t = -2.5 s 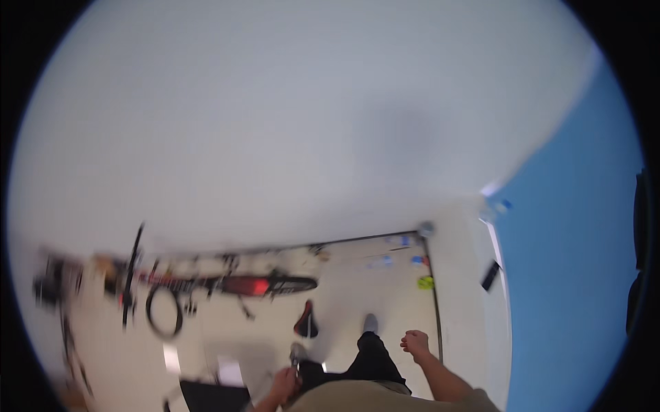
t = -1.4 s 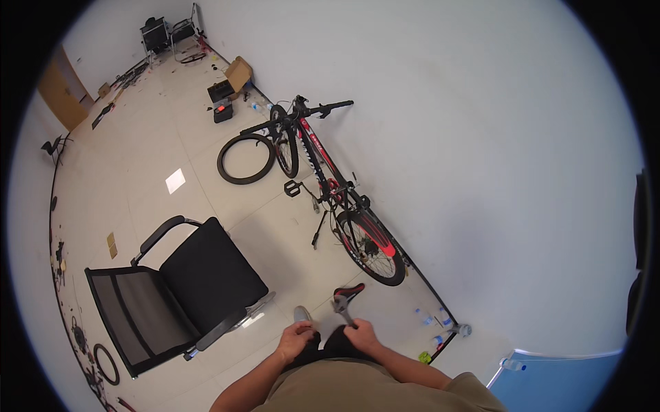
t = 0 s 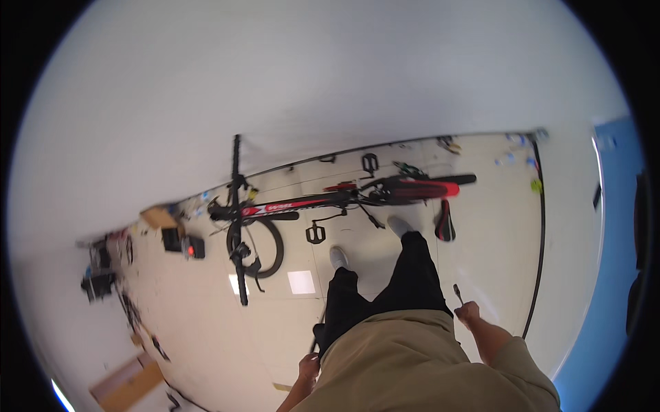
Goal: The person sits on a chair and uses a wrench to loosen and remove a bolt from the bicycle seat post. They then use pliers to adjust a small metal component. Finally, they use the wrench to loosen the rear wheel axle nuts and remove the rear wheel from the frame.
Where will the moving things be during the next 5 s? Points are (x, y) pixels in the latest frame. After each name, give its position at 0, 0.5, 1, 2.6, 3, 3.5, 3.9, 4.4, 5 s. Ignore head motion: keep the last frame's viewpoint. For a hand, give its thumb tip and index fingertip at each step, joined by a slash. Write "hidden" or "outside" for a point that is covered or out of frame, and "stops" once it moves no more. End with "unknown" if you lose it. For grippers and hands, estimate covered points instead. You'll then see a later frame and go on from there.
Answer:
adjustable wrench with black handle: (459, 296) (427, 354) (426, 360) (429, 322) (427, 316) (375, 258) (370, 246) (375, 253) (370, 260)
black office chair with armrests: (320, 334) (360, 343) (365, 349) (423, 370) (423, 368) (314, 336) (319, 343) (311, 355) (311, 355)
left hand: (319, 356)/(318, 352) (304, 374)/(302, 376) (309, 372)/(312, 376) (312, 333)/(313, 338) (312, 330)/(301, 319) (315, 333)/(309, 324) (322, 334)/(320, 329) (364, 350)/(367, 346) (363, 351)/(370, 342)
right hand: (458, 310)/(461, 313) (426, 362)/(426, 367) (422, 366)/(429, 369) (429, 328)/(432, 330) (427, 322)/(430, 322) (373, 263)/(373, 265) (365, 248)/(367, 252) (372, 258)/(374, 260) (367, 265)/(370, 265)

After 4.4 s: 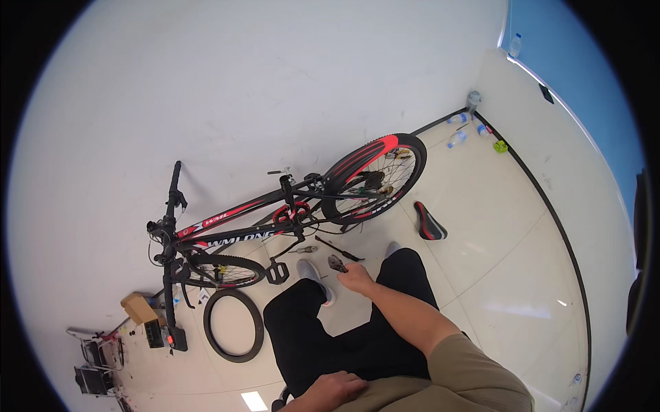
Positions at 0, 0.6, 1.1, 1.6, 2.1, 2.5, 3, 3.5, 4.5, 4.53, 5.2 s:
adjustable wrench with black handle: (342, 269) (341, 281) (344, 282) (347, 283) (352, 281) (351, 282) (349, 279) (346, 279) (354, 277) stops
left hand: (363, 391)/(366, 384) (365, 395)/(373, 381) (361, 391)/(373, 382) (364, 392)/(366, 385) (373, 392)/(379, 383) (374, 389)/(379, 386) outside/(371, 402) outside (358, 405)/(370, 391) (358, 404)/(371, 391) (381, 393)/(384, 385)
right hand: (341, 276)/(346, 279) (338, 287)/(344, 290) (343, 289)/(347, 289) (346, 290)/(350, 291) (348, 288)/(354, 290) (349, 289)/(354, 292) (350, 288)/(354, 290) (347, 290)/(351, 291) (354, 286)/(360, 289) stops

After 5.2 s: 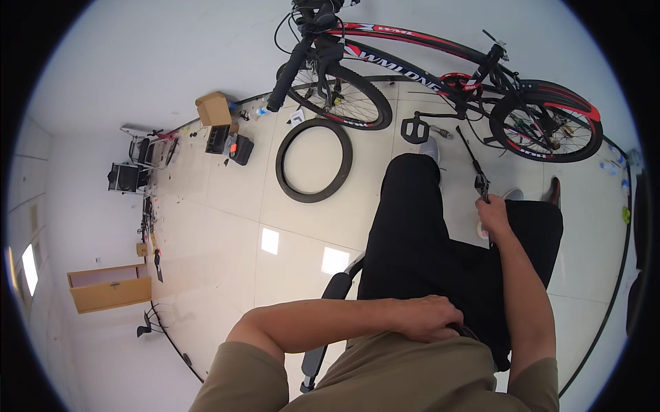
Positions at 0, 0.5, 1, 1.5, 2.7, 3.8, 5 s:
adjustable wrench with black handle: (484, 193) (486, 194) (477, 192) (475, 173) (526, 110) (517, 113) (540, 126)
left hand: (453, 335)/(456, 326) (445, 331)/(453, 325) (433, 328)/(447, 316) (435, 261)/(440, 248) (498, 90)/(501, 93) (504, 95)/(505, 96) (524, 106)/(526, 106)
right hand: (480, 201)/(480, 207) (481, 201)/(481, 206) (471, 200)/(472, 204) (478, 178)/(472, 191) (516, 103)/(522, 92) (511, 107)/(513, 99) (532, 121)/(532, 116)

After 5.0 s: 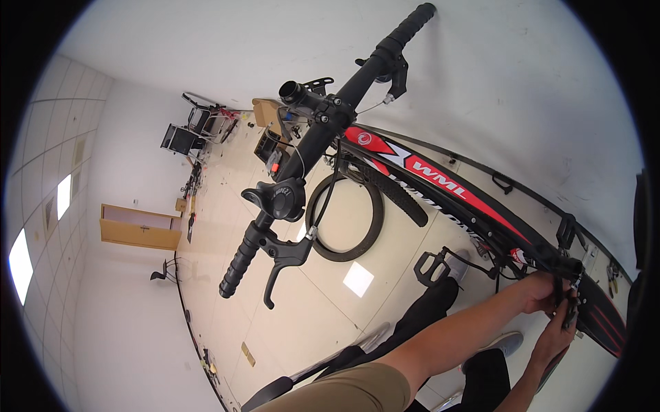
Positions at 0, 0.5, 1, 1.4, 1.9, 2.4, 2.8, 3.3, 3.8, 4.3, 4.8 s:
adjustable wrench with black handle: (570, 312) (558, 307) stops
left hand: (567, 285)/(570, 285) (560, 275)/(559, 282) (556, 272)/(557, 276) (558, 264)/(558, 273) (556, 271)/(557, 274) (554, 273)/(558, 278) (555, 269)/(557, 275) (552, 264)/(555, 276) (548, 261)/(552, 277) (549, 265)/(556, 277) (556, 268)/(555, 274)
right hand: (565, 303)/(572, 291) (554, 295)/(563, 283) stops

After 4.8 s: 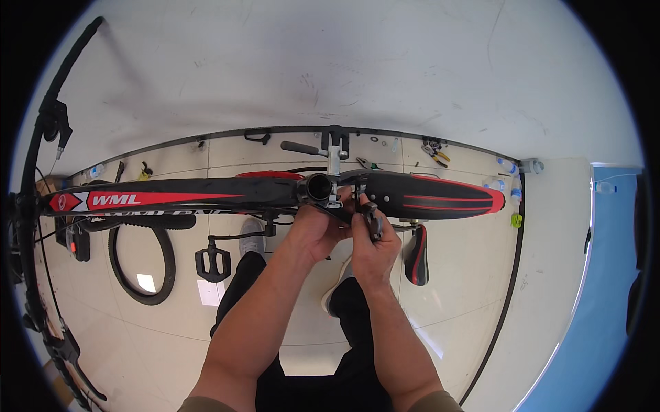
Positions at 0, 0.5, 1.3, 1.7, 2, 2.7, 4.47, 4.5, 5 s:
left hand: (346, 188)/(352, 193) (337, 181)/(350, 192) (331, 185)/(347, 202) (332, 183)/(349, 196) (333, 185)/(348, 207) (333, 183)/(349, 199) (329, 191)/(347, 199) (329, 190)/(347, 199) (333, 187)/(347, 203)

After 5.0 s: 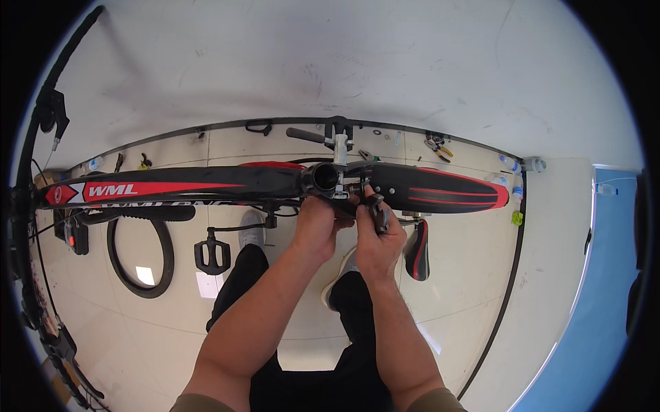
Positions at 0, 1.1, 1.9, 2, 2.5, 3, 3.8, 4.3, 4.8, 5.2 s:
left hand: (337, 179)/(350, 195) (345, 178)/(347, 186) (344, 178)/(349, 182) (343, 178)/(350, 182) (349, 178)/(352, 184) (340, 176)/(346, 183) (347, 178)/(353, 185) stops

